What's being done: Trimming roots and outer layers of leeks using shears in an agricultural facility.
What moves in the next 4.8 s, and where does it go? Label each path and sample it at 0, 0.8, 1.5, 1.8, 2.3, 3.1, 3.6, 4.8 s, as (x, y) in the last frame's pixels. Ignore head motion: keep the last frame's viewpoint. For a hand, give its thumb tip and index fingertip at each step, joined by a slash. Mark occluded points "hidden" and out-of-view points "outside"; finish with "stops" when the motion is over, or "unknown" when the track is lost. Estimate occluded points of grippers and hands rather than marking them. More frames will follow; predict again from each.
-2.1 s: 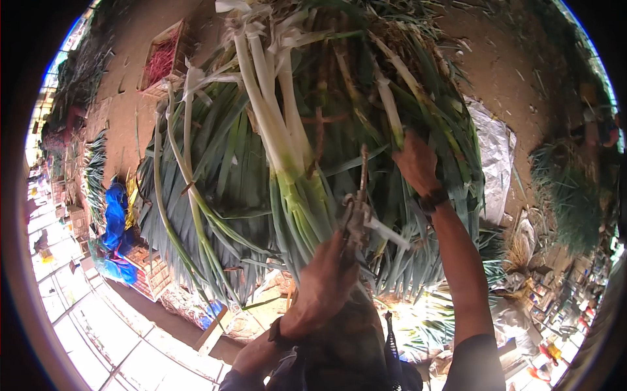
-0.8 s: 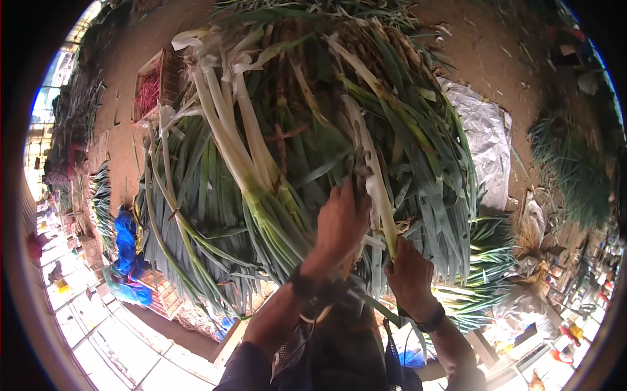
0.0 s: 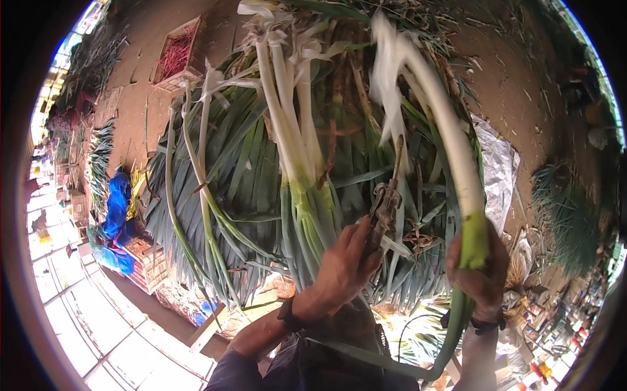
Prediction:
metal trimming tool: (387, 200) (321, 178) (392, 201) (412, 223) (411, 222) (406, 213) (406, 203) (428, 170)
leek: (466, 181) (338, 196) (356, 169) stops
leek: (430, 115) (430, 115) (436, 118) (425, 152) (425, 170) (422, 185) (423, 167) (441, 204)
left hand: (377, 255)/(369, 219) (325, 199)/(313, 173) (381, 241)/(374, 208) (404, 264)/(400, 232) (406, 263)/(397, 234) (403, 251)/(394, 220) (401, 242)/(391, 212) (429, 203)/(417, 182)
right hand: (450, 266)/(456, 219) (341, 243)/(348, 210) (449, 155)/(455, 139) (430, 202)/(444, 179) (426, 232)/(441, 206) (457, 207)/(455, 201) (418, 204)/(430, 186) (434, 268)/(446, 252)

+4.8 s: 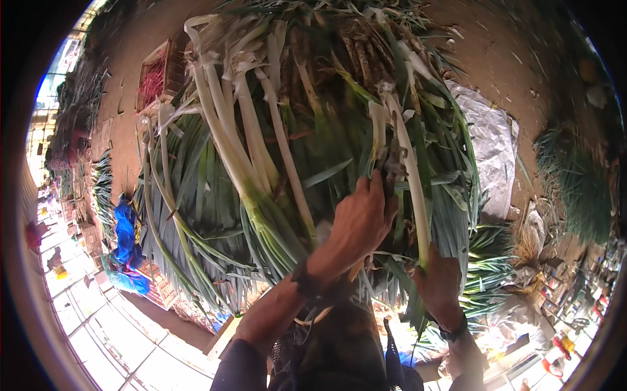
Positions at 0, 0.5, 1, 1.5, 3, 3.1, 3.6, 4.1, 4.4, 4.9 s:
metal trimming tool: (390, 161) (320, 185) (254, 198) (316, 215) (328, 167) (329, 166) (286, 223) (258, 209) (317, 213) (361, 255)
leek: (416, 195) (427, 138) (226, 180) stops
leek: (321, 106) (321, 106) (321, 106) (340, 125) (356, 184) (357, 185) (306, 181) (305, 168) stops
leek: hidden hidden hidden hidden hidden hidden hidden hidden (390, 88) (383, 175)
left hand: (394, 199)/(379, 176) (316, 235)/(301, 192) (266, 250)/(243, 216) (318, 270)/(298, 234) (325, 193)/(319, 173) (325, 193)/(319, 173) (267, 238)/(268, 212) (270, 261)/(248, 224) (316, 269)/(296, 235) (347, 304)/(338, 271)
right hand: (414, 267)/(428, 249) (396, 234)/(424, 187) (322, 143)/(337, 124) (352, 150)/(349, 148) (359, 252)/(361, 242) (359, 249)/(360, 241) (314, 290)/(317, 275) (376, 68)/(369, 74) (382, 114)/(383, 93) (393, 215)/(394, 219)

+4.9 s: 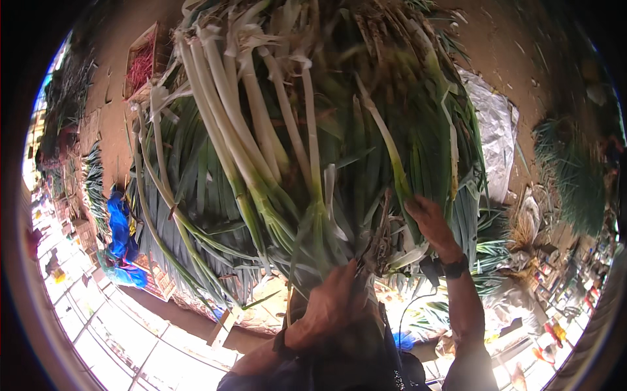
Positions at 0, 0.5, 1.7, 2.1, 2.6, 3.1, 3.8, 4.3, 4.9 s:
metal trimming tool: (375, 244) (372, 190) (278, 181) (363, 190) (404, 244) (410, 245) (406, 208) (391, 202) (236, 208)
leek: (395, 161) (400, 186) hidden (279, 151) stops
leek: hidden hidden hidden (413, 134) (433, 199) (438, 205) (440, 206) (449, 197) (238, 153)
left hand: (362, 294)/(353, 261) (367, 227)/(358, 197) (294, 238)/(270, 199) (358, 254)/(344, 212) (387, 292)/(385, 259) (398, 286)/(394, 256) (396, 248)/(394, 218) (383, 251)/(379, 222) (255, 270)/(224, 223)
right hand: (405, 202)/(405, 206) (406, 241)/(403, 230) (387, 282)/(396, 275) (407, 171)/(427, 142) (424, 259)/(448, 219) (423, 278)/(444, 243) (430, 296)/(441, 252) (450, 300)/(444, 244) (286, 245)/(286, 205)

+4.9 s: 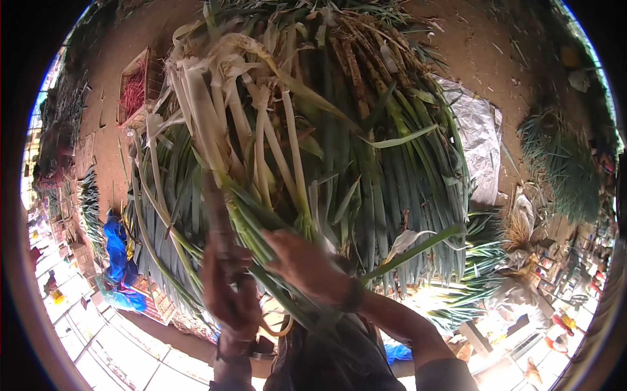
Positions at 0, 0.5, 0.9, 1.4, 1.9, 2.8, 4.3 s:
metal trimming tool: (219, 225) (324, 200) (372, 234) (378, 242) (383, 273) (356, 183) (344, 237)
leek: hidden (396, 116) (394, 151) (384, 200) (402, 211) (397, 206) (328, 187)
left hand: (240, 281)/(210, 240) (328, 257)/(310, 219) (365, 279)/(357, 248) (379, 274)/(366, 246) (372, 311)/(366, 282) (359, 221)/(351, 201) (337, 291)/(327, 254)
right hand: (272, 261)/(269, 223) (398, 138)/(407, 113) (402, 200)/(414, 164) (393, 271)/(403, 237) (405, 267)/(419, 234) (400, 279)/(413, 249) (412, 211)/(406, 190)

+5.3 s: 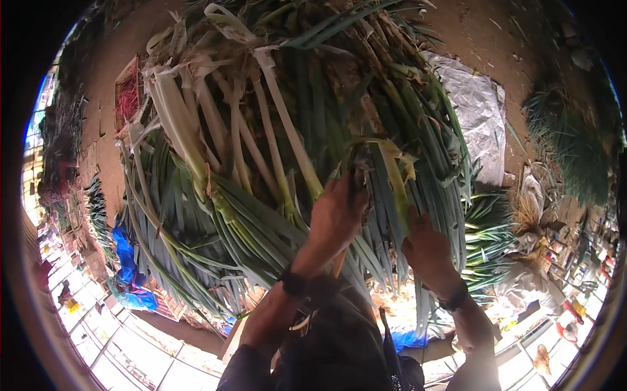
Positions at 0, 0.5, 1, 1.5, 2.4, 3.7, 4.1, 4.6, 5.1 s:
metal trimming tool: (359, 171) (357, 245) (359, 254) (383, 255) (76, 147) (349, 127) (336, 187) (347, 190) (284, 231)
leek: (395, 181) (390, 190) (387, 190) (377, 191) (367, 204) (373, 168) (374, 171) (377, 163) (340, 161)
left hand: (366, 204)/(355, 175) (354, 292)/(347, 259) (347, 301)/(342, 268) (356, 293)/(366, 261) (108, 229)/(112, 149) (351, 155)/(341, 133) (335, 219)/(330, 192) (345, 231)/(339, 200) (279, 265)/(271, 235)
right hand: (416, 235)/(417, 209) (406, 264)/(400, 237) (400, 242)/(397, 223) (395, 237)/(390, 229) (394, 258)/(392, 251) (385, 217)/(381, 223) (493, 140)/(459, 126) (380, 197)/(389, 174) (341, 229)/(352, 171)

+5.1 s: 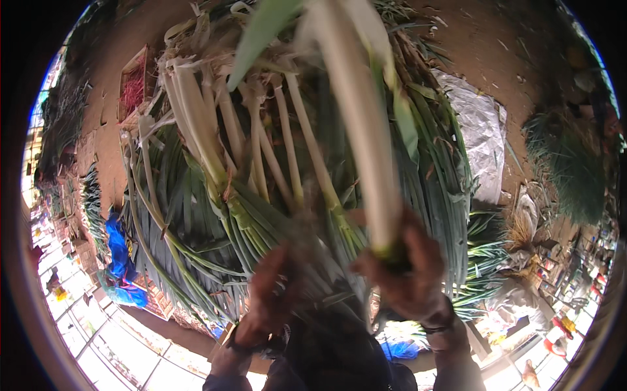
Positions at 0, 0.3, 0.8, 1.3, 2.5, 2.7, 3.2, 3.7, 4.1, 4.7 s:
metal trimming tool: (306, 239) (220, 211) (309, 216) (377, 230) (380, 213) (380, 164) (355, 248) (377, 236) (393, 203) (354, 224)
leek: (377, 176) (259, 168) (304, 163) stops
leek: hidden hidden (434, 105) (419, 149) (398, 188) (393, 186) (385, 195) (398, 208) (406, 231) (405, 190)
left hand: (297, 273)/(292, 243) (242, 261)/(210, 228) (319, 267)/(296, 226) (364, 279)/(358, 239) (379, 243)/(369, 211) (380, 191)/(369, 159) (356, 282)/(349, 252) (372, 275)/(364, 243) (387, 239)/(381, 206) (333, 279)/(331, 242)
right hand: (375, 244)/(397, 189) (275, 236)/(285, 189) (442, 111)/(447, 107) (417, 183)/(440, 146) (397, 248)/(407, 210) (401, 248)/(409, 210) (453, 191)/(451, 167) (396, 257)/(405, 238) (399, 277)/(412, 252) (393, 274)/(411, 232)

